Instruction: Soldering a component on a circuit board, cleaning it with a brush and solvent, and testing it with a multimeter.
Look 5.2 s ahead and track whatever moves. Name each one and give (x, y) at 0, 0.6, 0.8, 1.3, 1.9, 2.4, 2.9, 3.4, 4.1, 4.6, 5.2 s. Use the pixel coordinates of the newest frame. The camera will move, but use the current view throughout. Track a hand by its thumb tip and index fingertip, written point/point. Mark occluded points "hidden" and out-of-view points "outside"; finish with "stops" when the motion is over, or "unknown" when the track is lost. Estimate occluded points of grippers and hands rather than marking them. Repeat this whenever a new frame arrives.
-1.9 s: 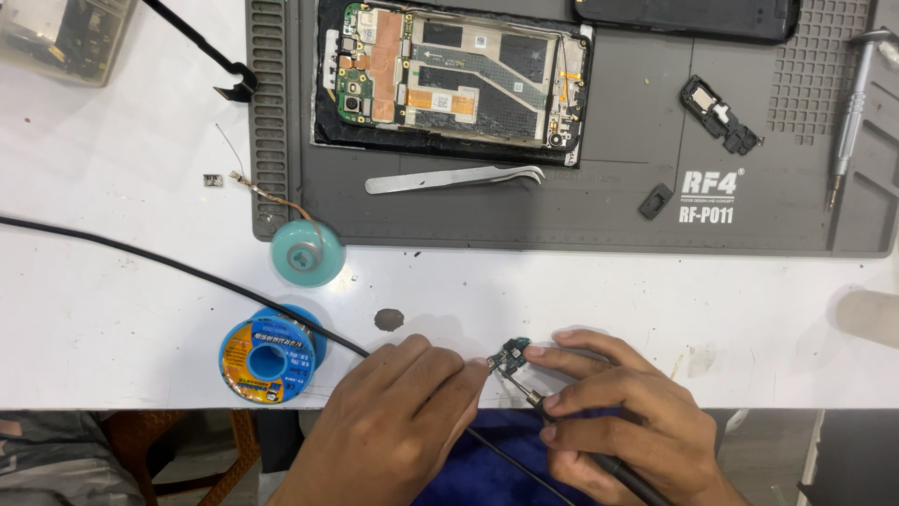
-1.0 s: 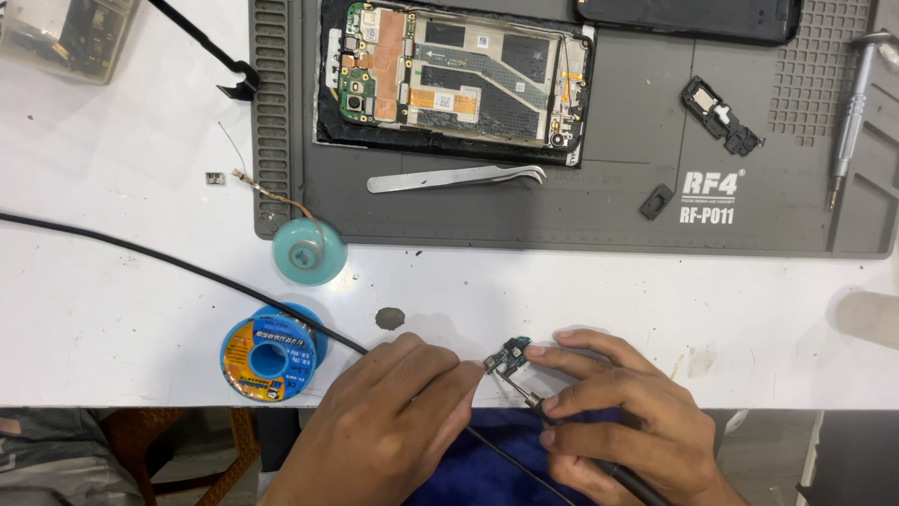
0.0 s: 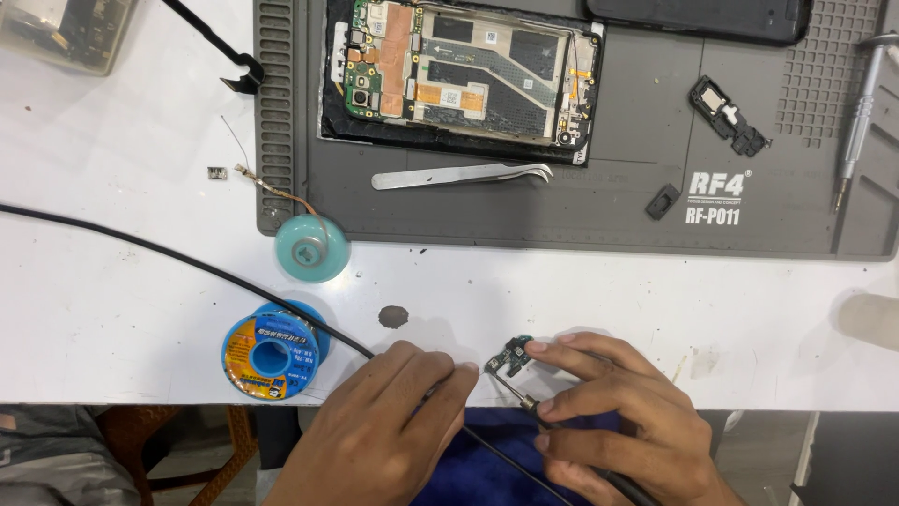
left hand: (463, 396)/(469, 369) (462, 392)/(472, 371) (463, 396)/(474, 373) (465, 393)/(472, 373) (463, 391)/(470, 373) (466, 398)/(473, 378) (469, 404)/(473, 388) (460, 411)/(479, 376) (463, 406)/(479, 373) (470, 411)/(482, 384) (466, 407)/(483, 379)

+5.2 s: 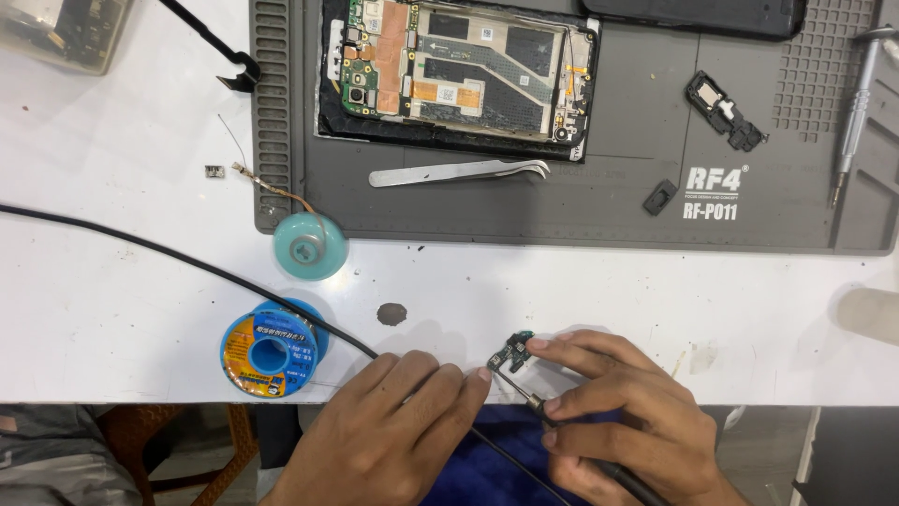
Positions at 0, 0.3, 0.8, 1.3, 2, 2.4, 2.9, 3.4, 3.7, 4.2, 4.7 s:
black soldering iron: (598, 458) (601, 458) (601, 457) (602, 457) (601, 457) (602, 456) (609, 454) (608, 455) (610, 454) (616, 456) (617, 456)
right hand: (544, 446)/(546, 443) (542, 435)/(542, 440) (542, 441)/(544, 441) (542, 436)/(548, 439) (544, 442)/(547, 440) (540, 433)/(544, 435) (544, 423)/(551, 437) (543, 421)/(555, 434) (544, 427)/(549, 434) stops

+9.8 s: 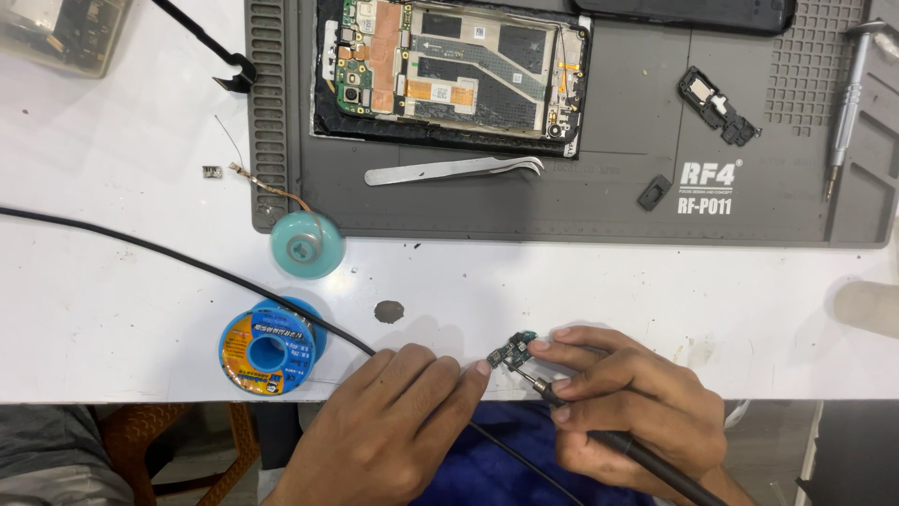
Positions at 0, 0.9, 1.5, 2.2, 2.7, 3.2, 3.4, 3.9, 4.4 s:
black soldering iron: (618, 440) (621, 441) (620, 440) (613, 443) (622, 441) (613, 441) (613, 442) (628, 435) (645, 425)
left hand: (467, 393)/(482, 366) (468, 396)/(482, 366) (468, 394)/(482, 365) (468, 395)/(482, 366) (471, 393)/(482, 367) (468, 394)/(482, 368) (469, 394)/(481, 367) (469, 391)/(481, 366) (387, 337)/(401, 297)
right hand: (547, 416)/(554, 412) (549, 410)/(556, 413) (550, 416)/(555, 411) (545, 407)/(553, 409) (552, 401)/(555, 407) (547, 405)/(553, 412) (546, 402)/(553, 412) (554, 397)/(563, 410) (608, 380)/(617, 397)

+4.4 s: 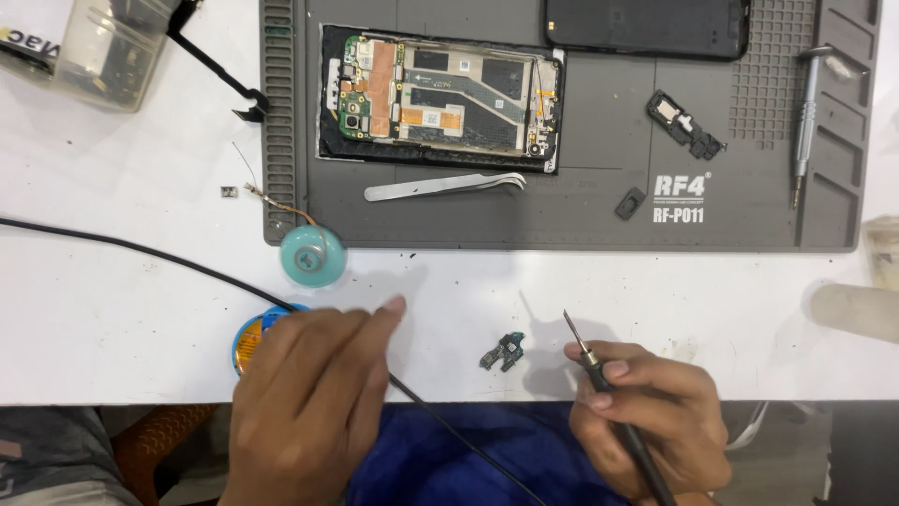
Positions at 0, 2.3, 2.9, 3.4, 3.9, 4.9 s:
small green circuit board: (504, 351) (504, 351) (504, 351) (504, 351) (504, 351) (523, 356)
left hand: (380, 336)/(393, 300) outside unknown

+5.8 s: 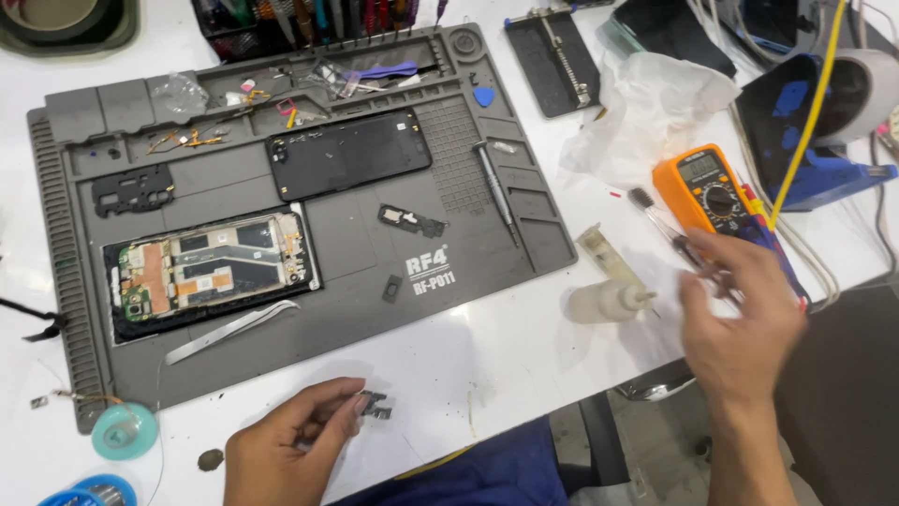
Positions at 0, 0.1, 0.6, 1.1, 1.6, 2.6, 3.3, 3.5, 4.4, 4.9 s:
small green circuit board: (372, 406) (376, 399) (378, 384) (380, 386) (381, 387) (383, 399) (379, 407) stops
translucent solvent squeeze bottle: (608, 301) (608, 301) (461, 371) (436, 381) (433, 383) (547, 319) stops
cleaning toothbrush: (684, 247) (684, 247) (684, 247) (684, 247) (684, 247) (722, 265) (482, 416) (481, 411) (471, 417) (459, 421)
left hand: (360, 407)/(361, 386) (361, 409)/(364, 384) (369, 391)/(372, 382) (372, 389)/(373, 379) (372, 390)/(374, 378) (368, 411)/(376, 390) stops
right hand: (696, 281)/(695, 247) (709, 305)/(730, 258) (459, 380)/(455, 361) (441, 384)/(413, 376) (446, 391)/(417, 376) (737, 303)/(737, 265) (491, 426)/(490, 411) (492, 419)/(491, 409) (481, 426)/(479, 411) (477, 423)/(483, 413)

